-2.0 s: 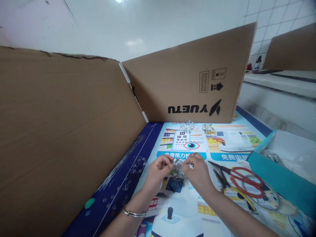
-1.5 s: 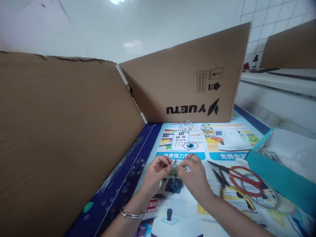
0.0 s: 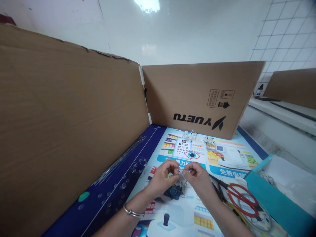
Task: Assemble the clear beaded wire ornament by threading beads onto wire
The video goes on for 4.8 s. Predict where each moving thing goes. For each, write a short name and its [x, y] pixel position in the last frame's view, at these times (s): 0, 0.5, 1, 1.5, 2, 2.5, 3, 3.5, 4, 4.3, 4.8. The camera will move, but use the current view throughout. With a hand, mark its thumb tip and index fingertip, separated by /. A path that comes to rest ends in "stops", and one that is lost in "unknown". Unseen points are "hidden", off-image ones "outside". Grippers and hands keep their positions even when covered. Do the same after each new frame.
left hand: [180, 175]/[180, 169] [177, 175]/[180, 170] [174, 175]/[177, 178] [178, 177]/[181, 173] [176, 172]/[176, 172] [175, 176]/[175, 177] [172, 178]/[174, 178] [170, 178]/[172, 178] [168, 178]/[170, 180] stops
right hand: [186, 172]/[186, 172] [185, 173]/[185, 177] [186, 172]/[186, 177] [187, 171]/[187, 175] [188, 169]/[188, 175] [188, 171]/[187, 176] [185, 173]/[185, 178] [185, 175]/[184, 179] stops

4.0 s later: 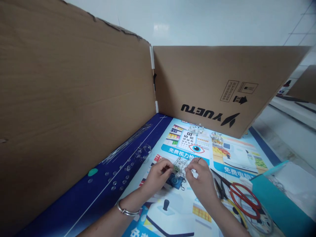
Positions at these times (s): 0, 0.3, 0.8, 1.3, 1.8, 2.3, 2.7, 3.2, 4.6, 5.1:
left hand: [172, 169]/[174, 171] [172, 169]/[173, 169] [172, 169]/[172, 170] [170, 169]/[171, 171] [169, 170]/[171, 171] [169, 173]/[174, 170] [171, 172]/[175, 173] [169, 175]/[174, 175] [175, 176]/[175, 180] [172, 173]/[169, 179]
right hand: [188, 169]/[186, 172] [188, 168]/[186, 172] [188, 169]/[186, 172] [187, 169]/[186, 172] [187, 169]/[185, 171] [187, 170]/[186, 171] [186, 171]/[184, 173] [186, 177]/[183, 179] [181, 181]/[176, 181] [179, 183]/[173, 178]

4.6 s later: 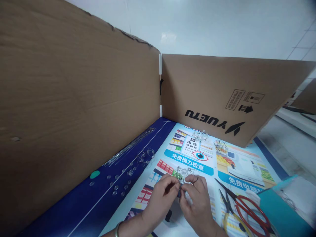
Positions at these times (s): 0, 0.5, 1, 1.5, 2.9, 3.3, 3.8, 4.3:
clear beaded wire ornament: [185, 175] [184, 174] [183, 174] [183, 173] [183, 175] [184, 177] [188, 179] [188, 181]
left hand: [179, 185]/[180, 190] [177, 181]/[174, 188] [171, 175]/[172, 181] [172, 176]/[172, 184] [173, 173]/[172, 181] [172, 171]/[171, 180] [172, 173]/[175, 176] [172, 176]/[175, 176]
right hand: [186, 191]/[181, 190] [184, 193]/[178, 187] [186, 189]/[185, 182] [182, 193]/[178, 181] [190, 190]/[187, 179] [193, 194]/[192, 182] [199, 196]/[197, 184] [201, 195]/[195, 192]

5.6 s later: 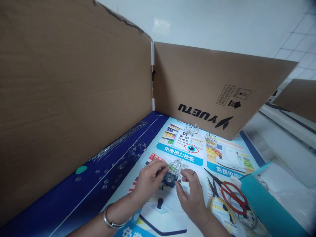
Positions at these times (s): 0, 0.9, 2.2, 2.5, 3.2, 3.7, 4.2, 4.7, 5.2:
clear beaded wire ornament: [177, 169] [175, 171] [178, 171] [177, 169] [177, 171] [181, 173] stops
left hand: [166, 169]/[169, 167] [166, 163]/[166, 165] [175, 181]/[176, 183] [175, 184]/[178, 184] [181, 203]/[182, 188] [169, 179]/[171, 177] [172, 182]/[175, 178] [173, 185]/[179, 180] [170, 182]/[174, 185]
right hand: [180, 182]/[181, 172] [178, 181]/[177, 183] [184, 188]/[179, 182] [182, 189]/[176, 180] [179, 199]/[177, 200] [189, 187]/[184, 193] [192, 183]/[186, 186] [183, 187]/[185, 193] [187, 185]/[188, 192]

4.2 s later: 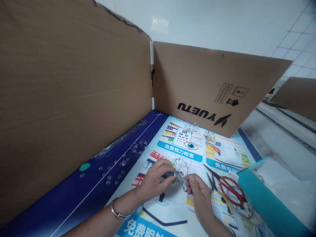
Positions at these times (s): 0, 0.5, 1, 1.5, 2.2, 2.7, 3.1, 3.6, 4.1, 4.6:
left hand: [173, 176]/[176, 172] [174, 179]/[179, 174] [171, 176]/[175, 179] [167, 174]/[171, 177] [167, 174]/[170, 177] [167, 175]/[171, 178] [167, 175]/[171, 177] [167, 174]/[171, 177] [167, 175]/[170, 178] [165, 176]/[170, 178]
right hand: [192, 177]/[186, 180] [184, 181]/[185, 186] [187, 178]/[188, 185] [188, 178]/[188, 183] [187, 180]/[186, 185] [187, 180]/[187, 185] [187, 181]/[187, 185] [187, 180]/[187, 184] [187, 179]/[187, 185] [186, 182]/[186, 187]

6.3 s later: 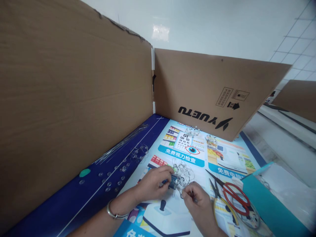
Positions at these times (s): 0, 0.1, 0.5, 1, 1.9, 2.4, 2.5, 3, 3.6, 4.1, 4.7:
left hand: [165, 183]/[171, 185] [166, 183]/[171, 185] [165, 174]/[169, 173] [166, 177]/[173, 178] [180, 190]/[176, 176] [176, 188]/[176, 178] [176, 189]/[176, 178] [177, 190]/[177, 180] [171, 183]/[174, 179] [172, 178]/[173, 179] [172, 175]/[171, 177]
right hand: [185, 193]/[186, 199] [186, 193]/[186, 199] [187, 193]/[186, 198] [185, 192]/[185, 197] [184, 195]/[182, 200] [185, 191]/[185, 197] [185, 190]/[183, 194] [184, 189]/[182, 189] [188, 186]/[187, 193] [188, 186]/[188, 192] [186, 188]/[185, 194]

